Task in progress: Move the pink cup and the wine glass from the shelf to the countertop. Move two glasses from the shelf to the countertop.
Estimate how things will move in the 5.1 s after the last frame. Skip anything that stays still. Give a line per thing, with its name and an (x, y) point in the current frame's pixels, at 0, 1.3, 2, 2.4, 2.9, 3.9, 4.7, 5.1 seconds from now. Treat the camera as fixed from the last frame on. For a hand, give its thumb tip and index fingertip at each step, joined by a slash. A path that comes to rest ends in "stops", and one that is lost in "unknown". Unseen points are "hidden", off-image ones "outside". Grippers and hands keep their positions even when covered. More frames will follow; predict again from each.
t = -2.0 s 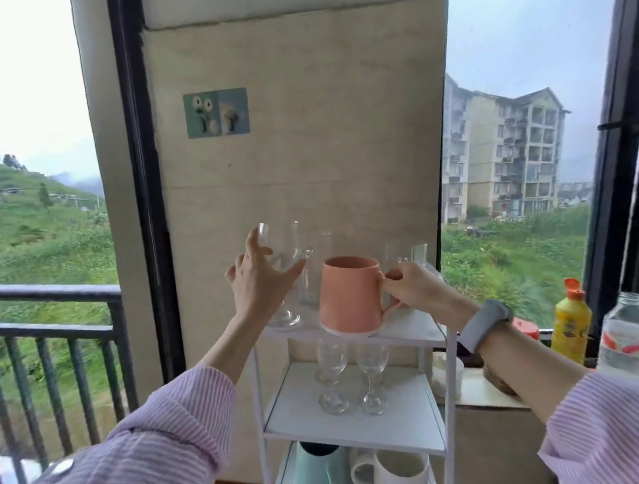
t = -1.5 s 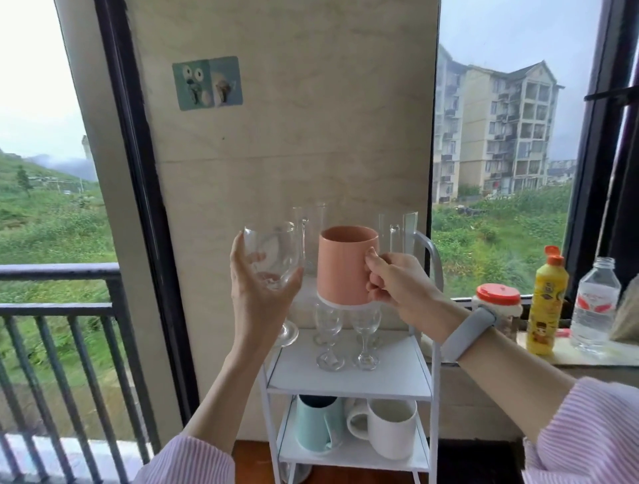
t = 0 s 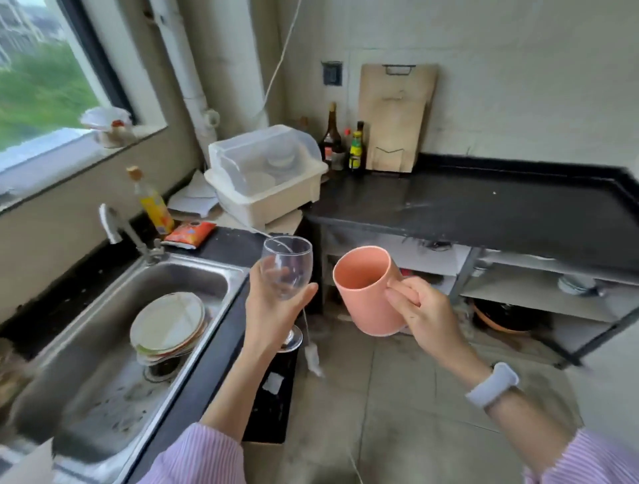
pink ceramic mug: (369, 291) (466, 163) (467, 155) (466, 160) stops
large wine glass: (287, 279) (437, 158) (441, 156) stops
left hand: (311, 289)/(277, 259) (448, 159)/(432, 150) (450, 158)/(436, 148) (451, 159)/(436, 149) (410, 157)/(403, 151) outside unknown
right hand: (381, 291)/(386, 302) (472, 163)/(472, 172) (470, 160)/(466, 163) (469, 165)/(467, 169) (430, 154)/(427, 151) (115, 427)/(79, 447) unknown

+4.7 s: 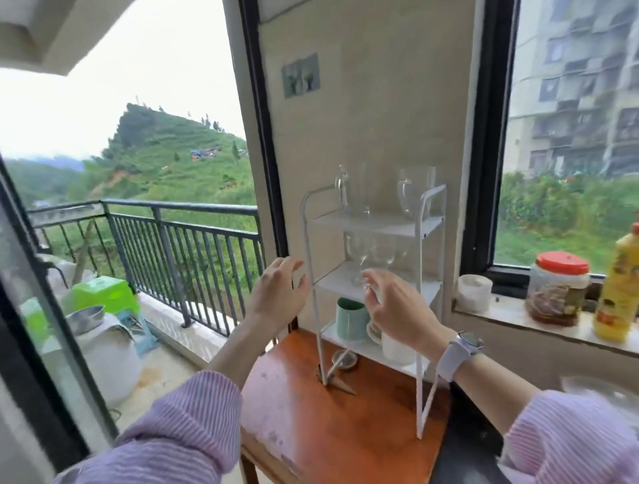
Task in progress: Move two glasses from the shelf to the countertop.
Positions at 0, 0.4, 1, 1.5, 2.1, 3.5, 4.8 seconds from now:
tall clear glass mug: (354, 190) (354, 190) (348, 186) (330, 189) (327, 268) hidden hidden
ribbed glass mug: (415, 192) (415, 192) (407, 184) (377, 191) (373, 280) hidden hidden
left hand: (307, 270)/(302, 257) (334, 203)/(326, 194) (352, 183)/(346, 188) (339, 186)/(318, 196) (338, 276)/(309, 287) unknown
right hand: (365, 284)/(361, 267) (371, 204)/(389, 183) (386, 188)/(387, 188) (377, 188)/(382, 201) (377, 290)/(392, 328) unknown

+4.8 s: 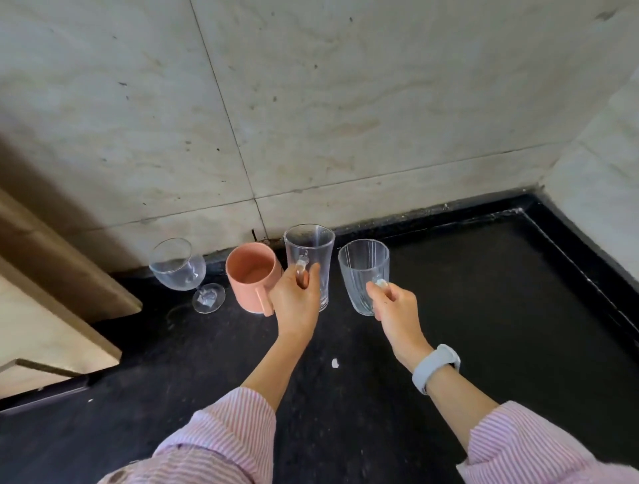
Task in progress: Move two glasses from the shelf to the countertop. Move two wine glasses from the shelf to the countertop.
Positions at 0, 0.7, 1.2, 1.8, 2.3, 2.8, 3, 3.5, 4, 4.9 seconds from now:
tall clear glass mug: (310, 261) (304, 246) (307, 247) (315, 248) stops
ribbed glass mug: (364, 274) (355, 246) stops
left hand: (313, 266)/(308, 289) (316, 267)/(327, 270) (318, 276)/(308, 263) outside unknown
right hand: (368, 283)/(378, 307) (353, 260)/(354, 283) (360, 272)/(367, 257) outside unknown

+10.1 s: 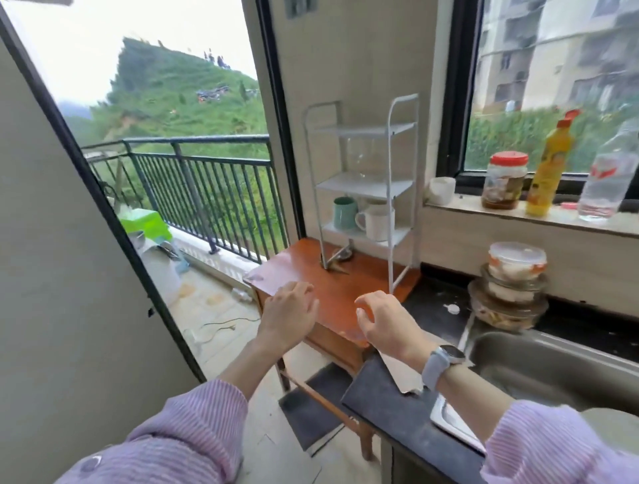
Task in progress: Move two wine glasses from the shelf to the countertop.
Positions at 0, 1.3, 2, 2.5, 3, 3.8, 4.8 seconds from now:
small wine glass: (356, 160) (356, 160) (347, 160) (358, 173) outside hidden hidden
small wine glass: (379, 163) (379, 163) (363, 159) (378, 173) outside hidden hidden
left hand: (315, 297)/(312, 286) (360, 167)/(352, 157) (356, 167)/(353, 162) (374, 184)/(374, 181) outside unknown
right hand: (358, 308)/(356, 302) (370, 172)/(383, 165) (362, 168)/(362, 164) (376, 189)/(383, 181) outside unknown

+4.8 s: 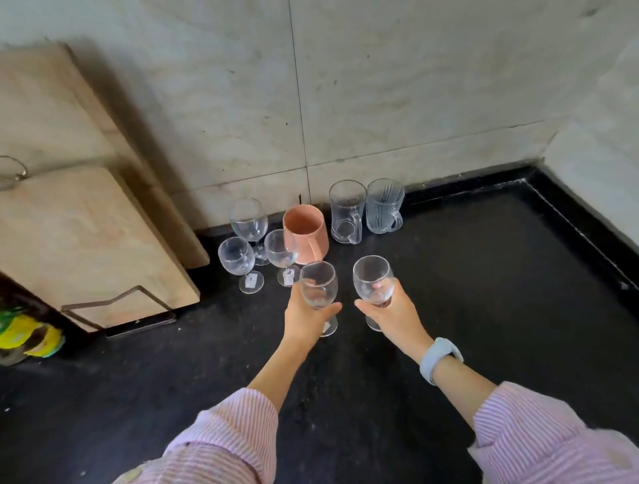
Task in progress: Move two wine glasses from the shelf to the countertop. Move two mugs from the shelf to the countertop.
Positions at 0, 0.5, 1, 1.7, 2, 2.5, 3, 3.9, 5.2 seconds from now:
small wine glass: (319, 292) (320, 251) (319, 251) (291, 322) hidden hidden hidden hidden hidden
small wine glass: (373, 287) (353, 242) (350, 239) (331, 308) hidden hidden hidden hidden hidden
left hand: (341, 304)/(319, 284) (336, 267)/(313, 252) (333, 278)/(309, 261) outside unknown
right hand: (354, 300)/(370, 283) (338, 264)/(349, 251) (348, 275)/(352, 260) outside/(6, 475) unknown

